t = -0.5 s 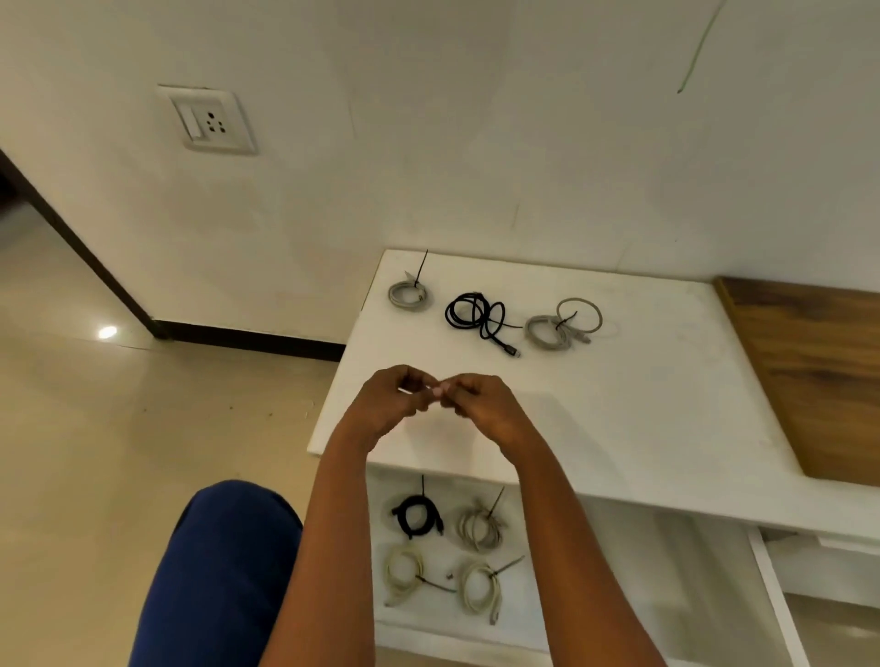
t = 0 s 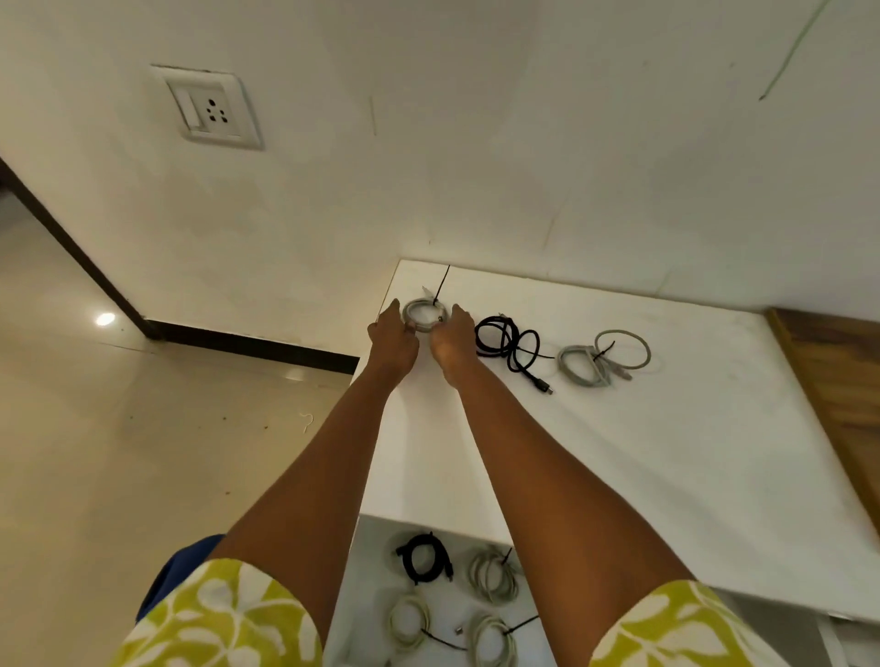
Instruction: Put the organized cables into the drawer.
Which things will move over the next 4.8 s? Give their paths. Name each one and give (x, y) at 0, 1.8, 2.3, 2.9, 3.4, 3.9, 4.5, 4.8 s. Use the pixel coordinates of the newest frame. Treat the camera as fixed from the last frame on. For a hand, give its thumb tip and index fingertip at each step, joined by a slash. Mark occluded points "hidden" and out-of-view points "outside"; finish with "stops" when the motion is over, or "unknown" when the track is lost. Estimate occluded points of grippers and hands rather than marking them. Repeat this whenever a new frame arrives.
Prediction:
small gray coiled cable: (425, 315) (572, 660) stops
loosely coiled black cable: (506, 342) (506, 342) (506, 342) (506, 342) (505, 339) (542, 420) (581, 612) (574, 577)
right hand: (442, 325)/(447, 312) (588, 651)/(579, 630) (596, 643)/(586, 621) (561, 383)/(560, 385) (514, 343)/(511, 347) (550, 428)/(559, 417) (608, 614)/(602, 613) (598, 580)/(597, 564)

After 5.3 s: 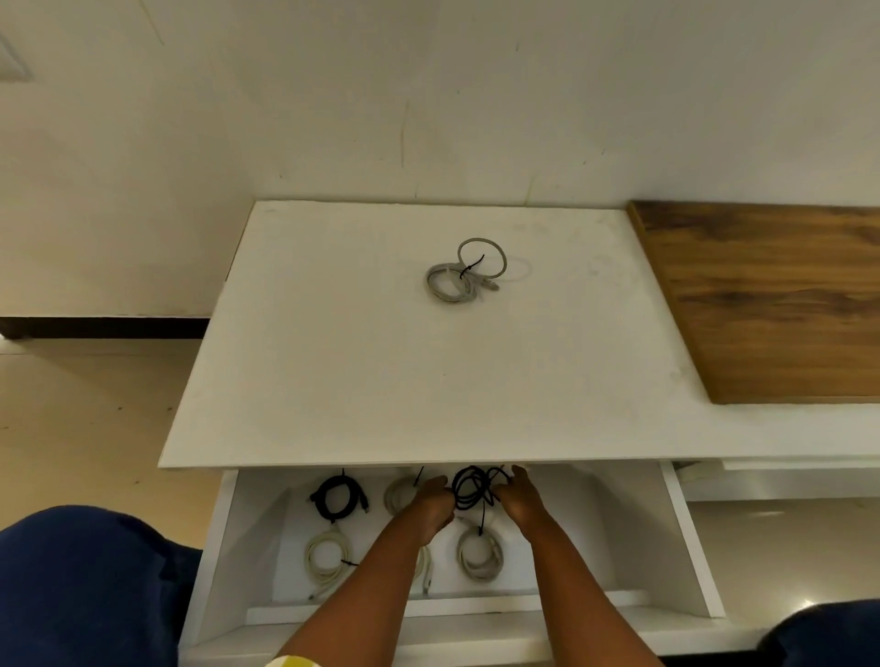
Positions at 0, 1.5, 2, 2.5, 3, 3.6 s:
gray coiled cable with loose loop: (462, 276) (483, 319) (574, 533) (569, 542) (569, 531) (569, 531)
left hand: (448, 500)/(439, 480) (454, 328)/(455, 324) (525, 534)/(527, 532) (542, 560)/(538, 546) (526, 554)/(537, 556) outside/(469, 604)
right hand: (496, 491)/(514, 468) (508, 311)/(511, 296) (607, 520)/(598, 499) (566, 523)/(579, 520) (591, 508)/(597, 491) (487, 665)/(455, 598)

